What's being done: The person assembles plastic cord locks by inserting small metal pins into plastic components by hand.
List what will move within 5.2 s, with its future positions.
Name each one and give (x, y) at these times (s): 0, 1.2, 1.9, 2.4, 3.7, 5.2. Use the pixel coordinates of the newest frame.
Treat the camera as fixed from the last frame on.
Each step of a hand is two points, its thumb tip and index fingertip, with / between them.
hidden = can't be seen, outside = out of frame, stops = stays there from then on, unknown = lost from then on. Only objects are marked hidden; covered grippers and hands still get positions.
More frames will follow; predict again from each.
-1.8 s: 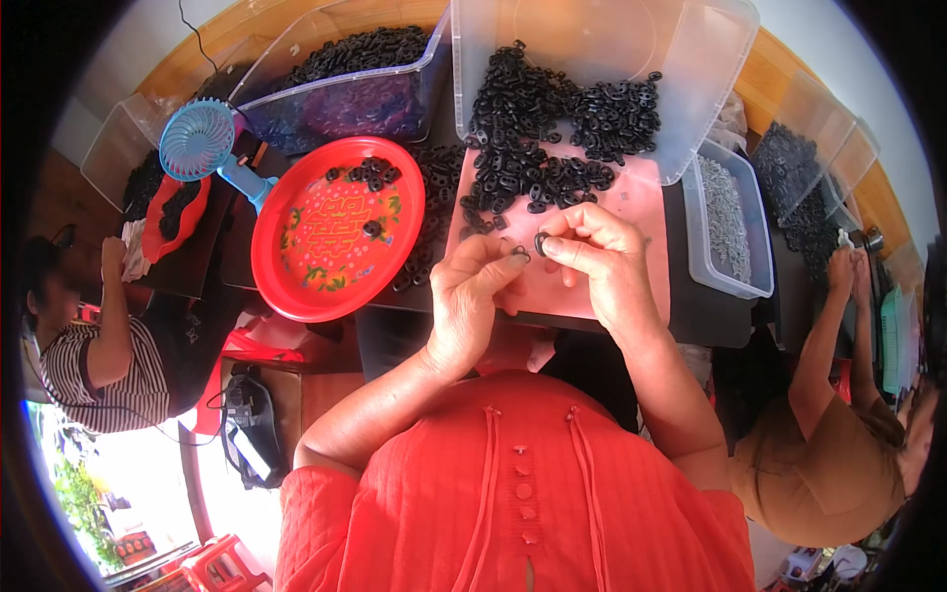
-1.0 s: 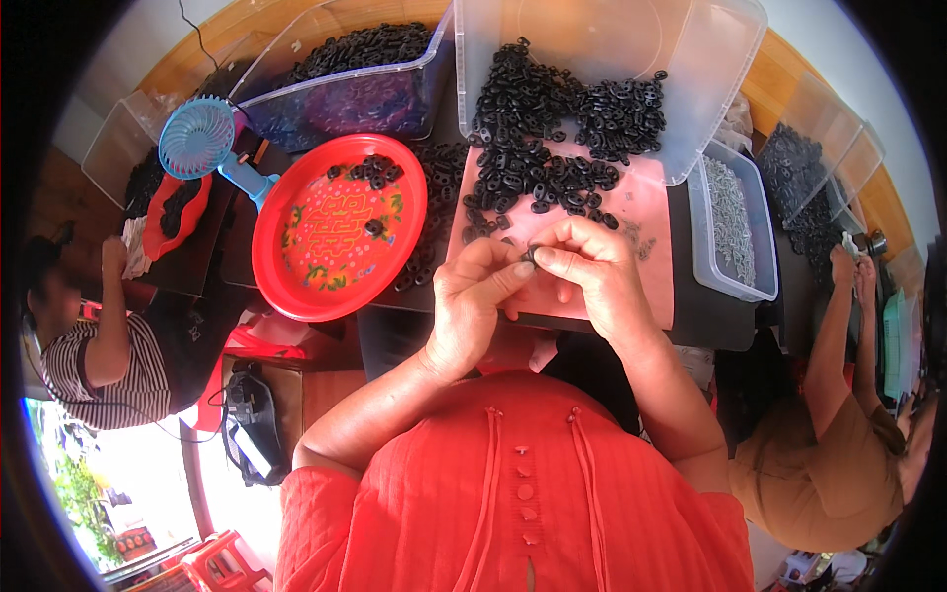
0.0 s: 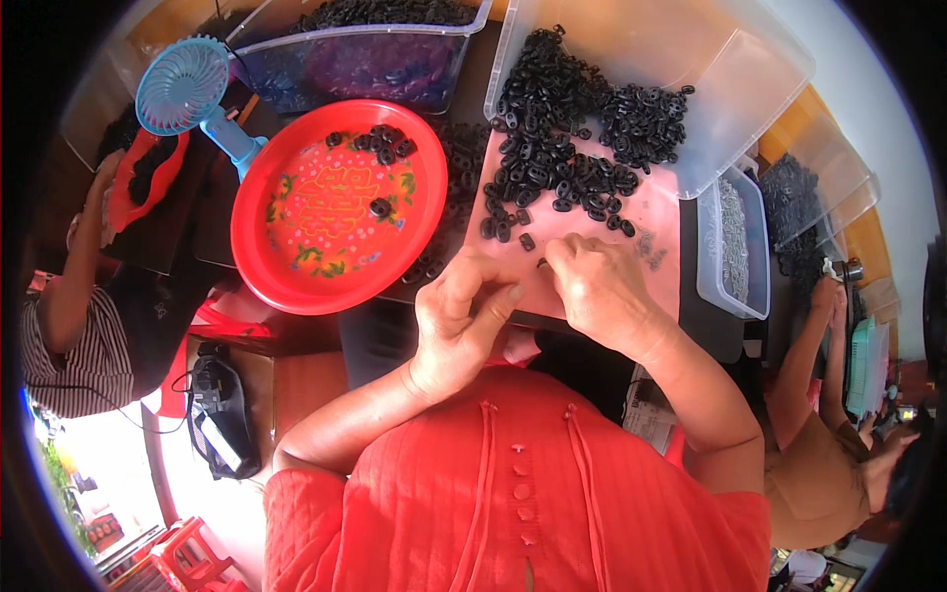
black oval cord lock housing: (543, 265) (305, 167) stops
left hand: (514, 290)/(508, 280) (514, 245)/(521, 237) (578, 291)/(587, 282) (573, 313)/(584, 307) (587, 302)/(587, 304) (557, 273)/(553, 276)
right hand: (560, 275)/(561, 262) (627, 251)/(626, 246) (610, 302)/(617, 292) (623, 297)/(634, 293) (596, 314)/(613, 305) (574, 273)/(588, 270)

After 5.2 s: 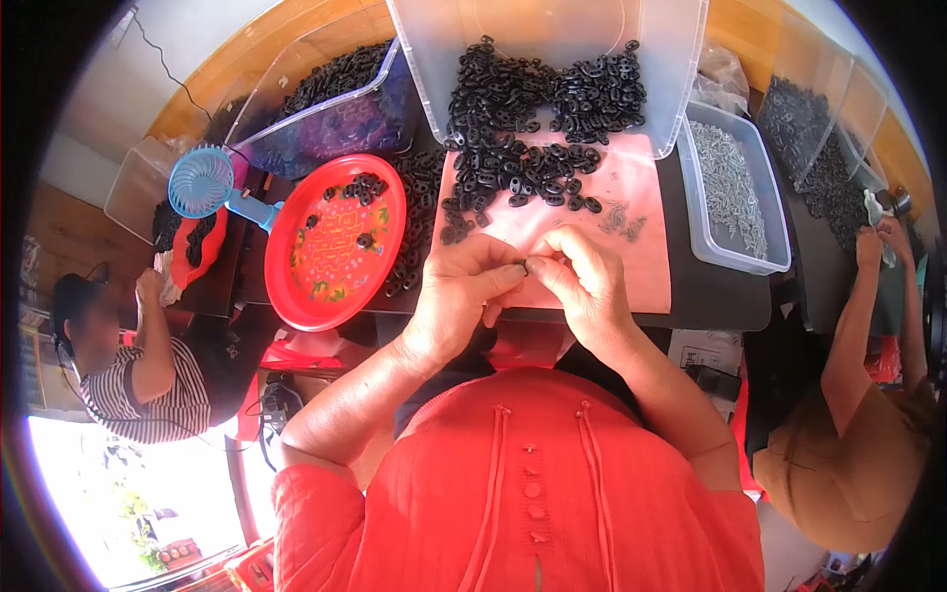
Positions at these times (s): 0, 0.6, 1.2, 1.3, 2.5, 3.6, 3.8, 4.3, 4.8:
small black cord lock plunger: (525, 268) (510, 269) (513, 270) (513, 270) (513, 274) (516, 293) stops
small metal spring pin: hidden (521, 268) (521, 272) (521, 272) (520, 276) (528, 291) stops
left hand: (519, 266)/(519, 270) (505, 272)/(508, 274) (508, 274)/(509, 275) (508, 274)/(509, 276) (513, 284)/(510, 284) (513, 298)/(509, 302) stops
right hand: (535, 262)/(548, 257) (528, 271)/(538, 265) (530, 272)/(536, 264) (530, 272)/(535, 265) (526, 274)/(534, 271) (514, 210)/(509, 202) (529, 224)/(525, 220) (505, 209)/(523, 202) (509, 220)/(510, 207)

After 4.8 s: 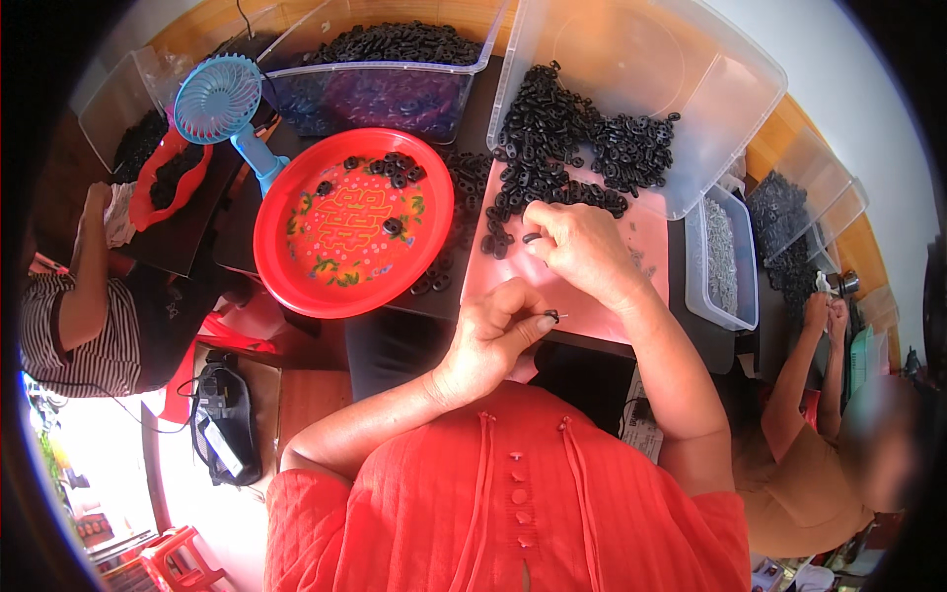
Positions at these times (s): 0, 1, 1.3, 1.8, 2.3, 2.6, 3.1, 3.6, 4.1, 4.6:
small black cord lock plunger: (552, 315) (541, 280) (540, 280) (553, 289) hidden hidden hidden hidden hidden hidden
black oval cord lock housing: (531, 238) (550, 263) (548, 264) (550, 282) (554, 301) (553, 308) (545, 307) stops
left hand: (549, 324)/(540, 325) (536, 281)/(535, 288) (536, 283)/(535, 289) (549, 293)/(551, 272) (567, 320)/(568, 286) (570, 330)/(570, 295) (556, 322)/(556, 303) (559, 326)/(561, 299) (557, 327)/(554, 300) (549, 319)/(544, 294)
right hand: (536, 241)/(542, 229) (569, 268)/(566, 273) (565, 273)/(564, 277) (573, 278)/(570, 287) (581, 291)/(575, 306) (580, 295)/(574, 314) (569, 299)/(564, 318) (567, 297)/(568, 317) (561, 301)/(557, 312) (559, 298)/(564, 307)

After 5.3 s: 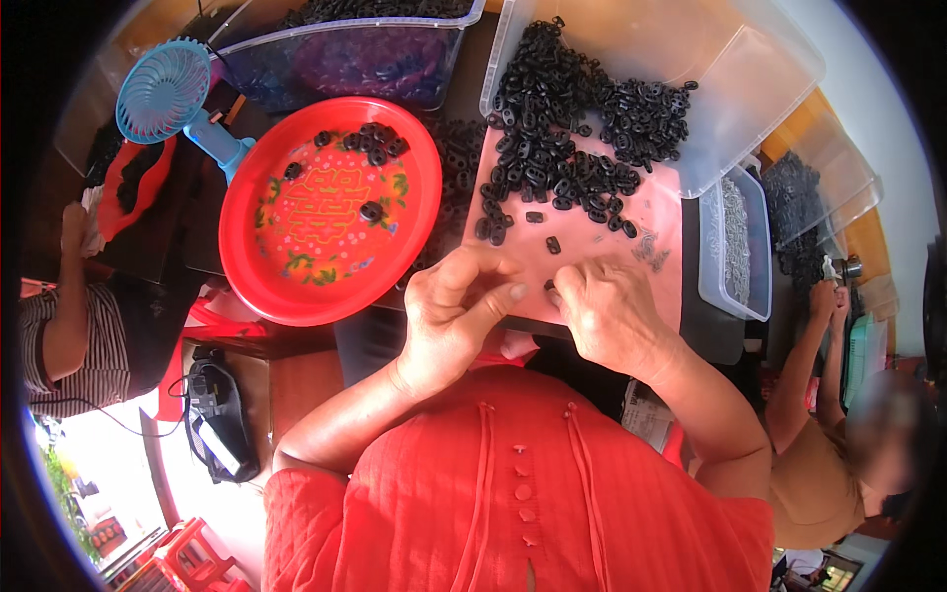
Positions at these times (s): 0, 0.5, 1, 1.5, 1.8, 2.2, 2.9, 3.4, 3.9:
black oval cord lock housing: (550, 286) (548, 281) (415, 227) (277, 180) stops
small black cord lock plunger: (553, 244) (553, 244) (553, 244) (553, 244) (553, 244) (553, 244) (553, 244) (553, 244) (536, 252)
small metal spring pin: hidden hidden hidden hidden hidden hidden (606, 239) (597, 244) (581, 266)
left hand: (513, 292)/(511, 275) (521, 285)/(512, 270) (511, 289)/(511, 278) (570, 251)/(576, 244) (571, 232)/(569, 230) (571, 236)/(570, 234) (592, 239)/(592, 238) (539, 228)/(547, 216) (522, 253)/(525, 239)
right hand: (553, 315)/(570, 291) (562, 289)/(577, 288) (449, 173)/(449, 159) (637, 252)/(639, 251) (638, 261)/(640, 261) (633, 255)/(636, 255) (614, 242)/(619, 237) (603, 247)/(611, 249) (590, 267)/(600, 268)

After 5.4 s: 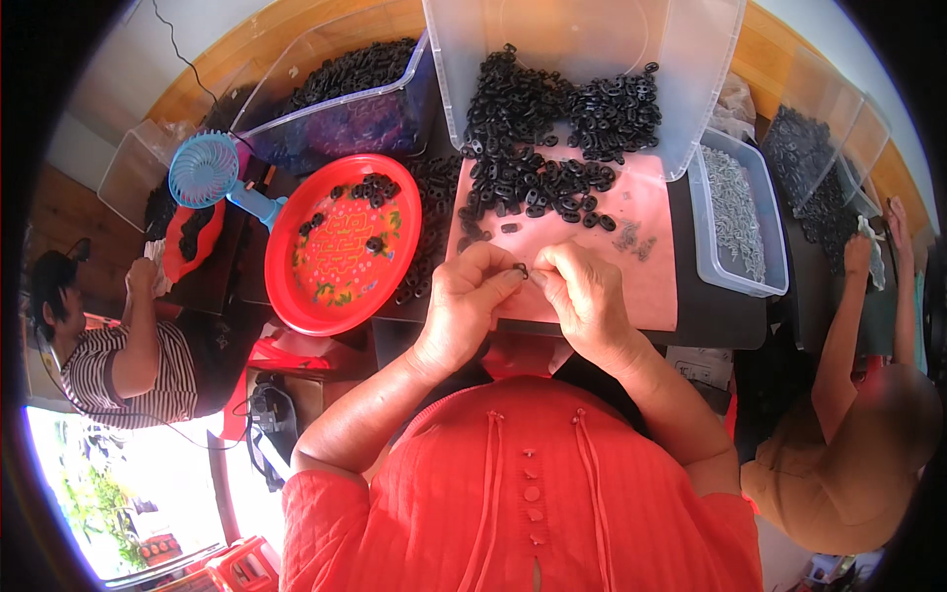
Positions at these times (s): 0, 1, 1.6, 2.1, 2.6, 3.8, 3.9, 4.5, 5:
small black cord lock plunger: (519, 269) (517, 266) (523, 274) (500, 284) (508, 289) (498, 272) (488, 263) (489, 220) (511, 264)
small metal spring pin: (530, 271) (527, 264) (531, 275) (513, 284) (522, 288) hidden hidden hidden hidden
black oval cord lock housing: hidden hidden hidden hidden hidden (525, 266) (524, 266) (480, 311) (537, 252)
left hand: (514, 275)/(514, 276) (513, 267)/(514, 272) (517, 280)/(515, 282) (498, 296)/(492, 290) (507, 300)/(499, 295) (496, 275)/(497, 279) (482, 266)/(485, 269) (476, 223)/(487, 225) (506, 265)/(506, 267)
right hand: (539, 271)/(549, 267) (535, 267)/(543, 261) (536, 276)/(544, 267) (548, 232)/(554, 234) (557, 211)/(560, 210) (529, 259)/(528, 256) (531, 259)/(523, 251) (486, 315)/(494, 301) (547, 249)/(544, 253)

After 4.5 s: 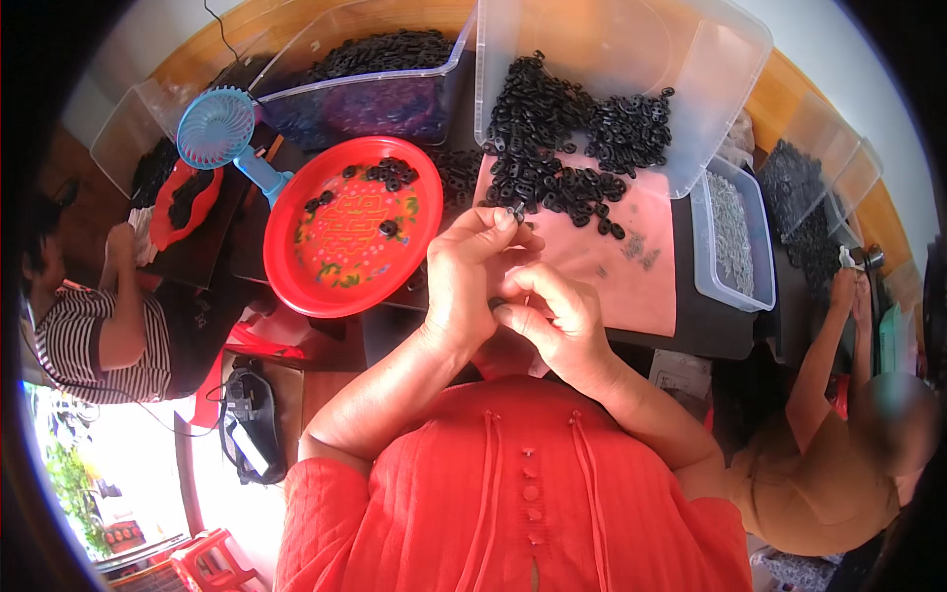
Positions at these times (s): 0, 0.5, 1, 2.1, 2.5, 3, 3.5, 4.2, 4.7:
small black cord lock plunger: (516, 215) (531, 260) (531, 262) hidden hidden hidden hidden hidden hidden
black oval cord lock housing: (497, 303) (558, 251) (552, 257) (537, 266) (540, 272) hidden hidden hidden hidden
left hand: (502, 216)/(511, 220) (525, 261)/(525, 263) (530, 265)/(527, 270) (508, 274)/(506, 270) (507, 288)/(504, 280) (506, 285)/(501, 275) (505, 292)/(500, 282) (572, 278)/(579, 269) (576, 267)/(577, 260)
right hand: (502, 309)/(513, 294) (567, 249)/(563, 252) (559, 254)/(558, 261) (549, 267)/(557, 264) (556, 281)/(557, 272) (550, 277)/(555, 270) (531, 137)/(519, 120) (636, 270)/(632, 266) (627, 278)/(628, 267)

